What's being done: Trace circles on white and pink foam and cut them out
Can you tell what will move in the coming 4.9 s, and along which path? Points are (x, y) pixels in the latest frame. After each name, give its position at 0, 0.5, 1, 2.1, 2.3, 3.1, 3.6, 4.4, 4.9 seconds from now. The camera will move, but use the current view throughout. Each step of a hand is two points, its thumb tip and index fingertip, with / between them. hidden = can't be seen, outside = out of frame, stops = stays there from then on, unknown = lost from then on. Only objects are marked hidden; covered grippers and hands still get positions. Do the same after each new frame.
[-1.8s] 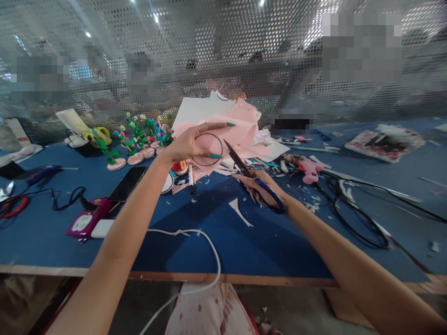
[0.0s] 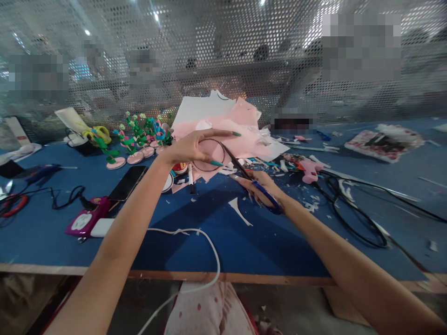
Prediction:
small pink foam piece with traced circle: (209, 155) (210, 156) (210, 155) (212, 158) (212, 159) (214, 162) (215, 162) (214, 171) (214, 171)
left hand: (219, 163)/(238, 135) (218, 162)/(239, 136) (221, 162)/(239, 134) (223, 161)/(241, 142) (223, 161)/(241, 143) (227, 166)/(246, 143) (227, 163)/(242, 143) (226, 168)/(240, 151) (225, 168)/(241, 151)

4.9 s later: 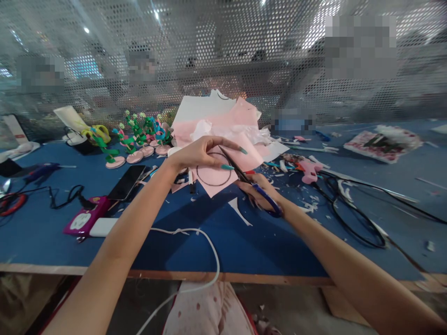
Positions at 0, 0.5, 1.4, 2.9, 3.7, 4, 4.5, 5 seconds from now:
blue-handled scissors: (251, 183) (251, 184) (259, 169) (269, 164) (262, 166) (250, 170) (255, 168) (249, 171)
small pink foam piece with traced circle: (214, 170) (218, 172) (211, 156) hidden (211, 171) (208, 166) (215, 165) (207, 158)
large pink foam sheet: (236, 149) (242, 151) (217, 140) stops
left hand: (225, 168)/(241, 151) (230, 174)/(247, 156) (219, 146)/(205, 117) unknown
right hand: (230, 184)/(243, 191) (232, 185)/(247, 193) (241, 164)/(253, 181) (255, 159)/(255, 179) (243, 161)/(248, 179) (234, 165)/(247, 184) (241, 160)/(251, 181) (238, 162)/(244, 186)

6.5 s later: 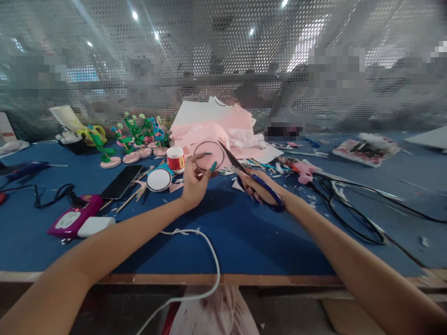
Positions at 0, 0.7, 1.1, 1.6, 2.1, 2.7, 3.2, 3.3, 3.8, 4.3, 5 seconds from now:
small pink foam piece with traced circle: (209, 156) (211, 160) (211, 164) (213, 152) (212, 150) stops
left hand: (217, 167)/(206, 155) (218, 167)/(207, 162) (217, 169)/(208, 164) (223, 159)/(213, 149) (219, 154)/(214, 143) (217, 155)/(217, 144) (212, 155)/(214, 142) (212, 155)/(214, 141) (220, 153)/(213, 142) stops
right hand: (232, 172)/(248, 189) (235, 175)/(244, 184) (237, 179)/(245, 177) (238, 172)/(250, 186) (235, 171)/(248, 182) (234, 174)/(245, 184) (234, 171)/(249, 182) (235, 171)/(249, 183) (235, 171)/(251, 185) (234, 175)/(247, 184) (233, 175)/(248, 184)

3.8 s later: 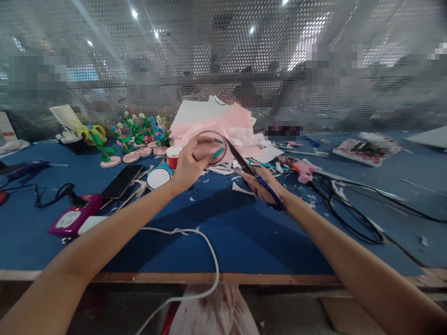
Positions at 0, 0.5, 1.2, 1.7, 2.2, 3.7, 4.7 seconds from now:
left hand: (220, 153)/(213, 141) (220, 153)/(214, 142) (220, 153)/(214, 141) (220, 153)/(215, 142) (221, 155)/(216, 143) (221, 158)/(220, 145) (225, 160)/(223, 148)

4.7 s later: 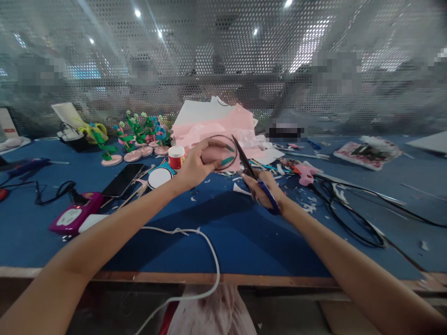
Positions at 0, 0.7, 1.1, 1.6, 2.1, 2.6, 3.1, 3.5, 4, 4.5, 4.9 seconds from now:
left hand: (227, 161)/(225, 148) (227, 159)/(225, 148) (227, 159)/(225, 148) (223, 161)/(226, 149) (225, 163)/(226, 150) (217, 162)/(224, 151) (213, 163)/(224, 153) (213, 165)/(225, 156) (217, 163)/(224, 154) (225, 150)/(212, 147) (228, 156)/(212, 159)

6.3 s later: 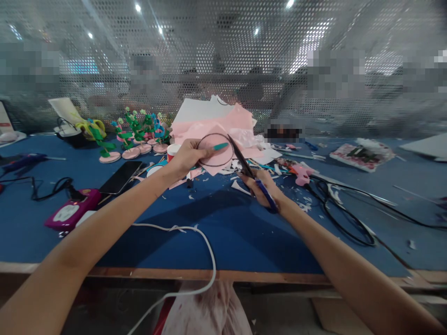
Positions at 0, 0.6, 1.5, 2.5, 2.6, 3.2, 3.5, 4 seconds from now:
left hand: (223, 150)/(207, 155) (226, 155)/(208, 158) (225, 153)/(212, 153) (223, 149)/(204, 153) (225, 151)/(199, 155) (229, 155)/(197, 156) (226, 148)/(205, 153) (233, 149)/(216, 151)
right hand: (232, 174)/(248, 185) (231, 174)/(245, 184) (232, 174)/(239, 183) (233, 174)/(244, 182) (232, 174)/(239, 181) (233, 175)/(241, 183) (233, 174)/(244, 184) (232, 173)/(247, 184)

